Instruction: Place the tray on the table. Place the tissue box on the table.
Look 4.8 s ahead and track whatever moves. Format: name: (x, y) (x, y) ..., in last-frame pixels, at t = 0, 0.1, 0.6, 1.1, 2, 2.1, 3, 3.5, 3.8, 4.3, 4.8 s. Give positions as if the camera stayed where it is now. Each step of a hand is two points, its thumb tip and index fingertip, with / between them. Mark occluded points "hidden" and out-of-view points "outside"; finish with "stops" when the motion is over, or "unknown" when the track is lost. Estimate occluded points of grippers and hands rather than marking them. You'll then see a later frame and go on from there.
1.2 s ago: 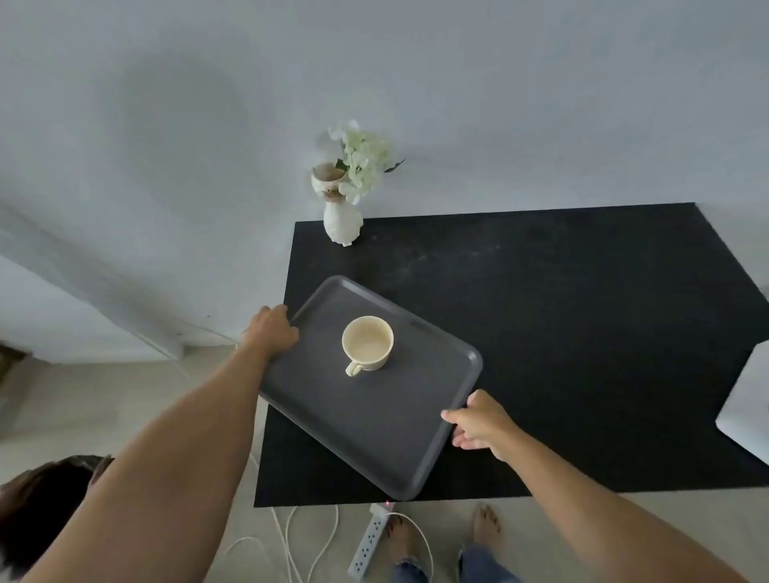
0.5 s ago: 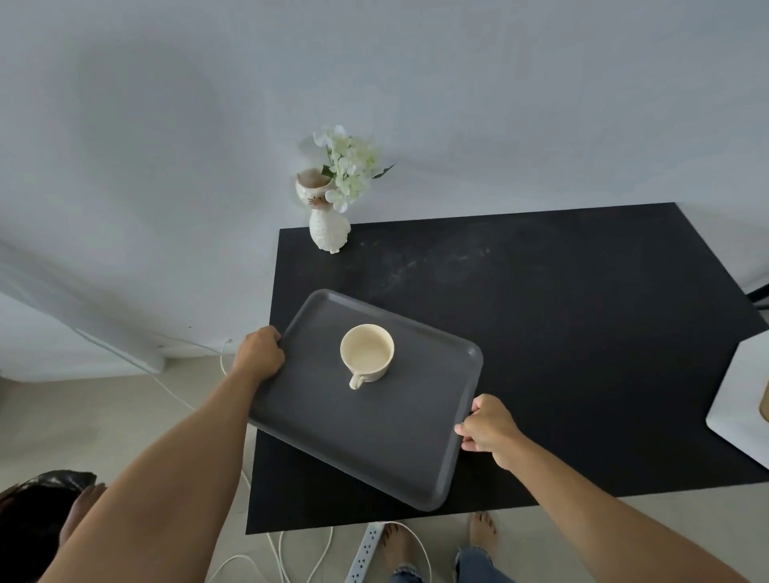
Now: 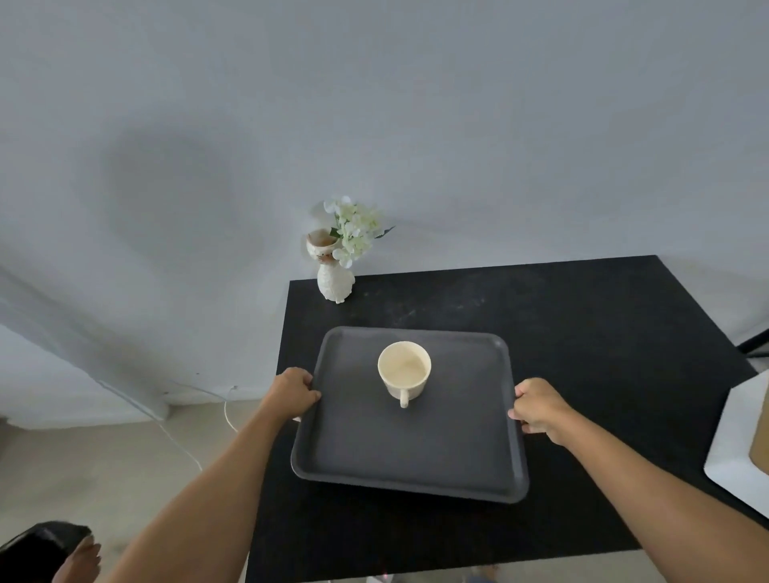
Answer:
gray tray with cream cup: (411, 411) (420, 403) (455, 353) (452, 324) (444, 314) stops
left hand: (316, 394)/(312, 398) (325, 390)/(318, 396) (363, 351)/(360, 353) (371, 325)/(369, 326) (368, 316)/(365, 315) (367, 316)/(365, 315) (373, 313)/(363, 319) (401, 311)/(388, 315) (450, 321)/(434, 324) (573, 374)/(547, 374) (734, 438)/(671, 422)
right hand: (512, 414)/(507, 400) (522, 402)/(516, 390) (543, 343)/(539, 337) (532, 315)/(529, 314) (519, 305)/(514, 304) (518, 306)/(513, 304) (516, 305)/(517, 304) (551, 296)/(557, 292) (606, 314)/(616, 313) (739, 354)/(750, 353) outside

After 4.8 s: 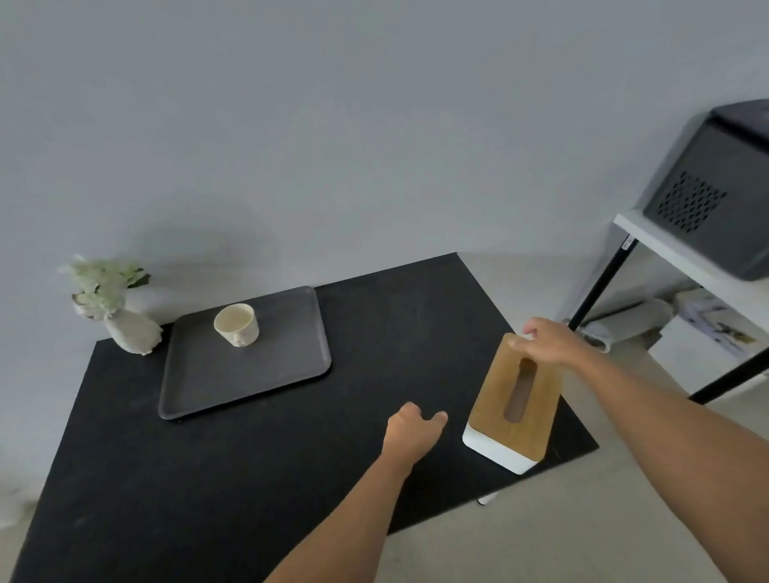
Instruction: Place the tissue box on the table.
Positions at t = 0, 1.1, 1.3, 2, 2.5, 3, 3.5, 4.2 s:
white tissue box with wooden lid: (514, 403) (479, 375) (447, 359) (369, 302) (366, 284) (363, 283) (360, 278) (356, 275)
left hand: (440, 409)/(413, 406) (464, 402)/(444, 393) (420, 382)/(403, 369) (323, 306)/(327, 299) (328, 283)/(328, 284) (328, 282)/(331, 279) (327, 278)/(328, 274) (322, 274)/(323, 262)
right hand: (510, 339)/(523, 330) (512, 327)/(509, 325) (482, 322)/(481, 313) (404, 282)/(408, 274) (397, 262)/(399, 257) (391, 261)/(393, 257) (387, 257)/(389, 253) (384, 255)/(386, 251)

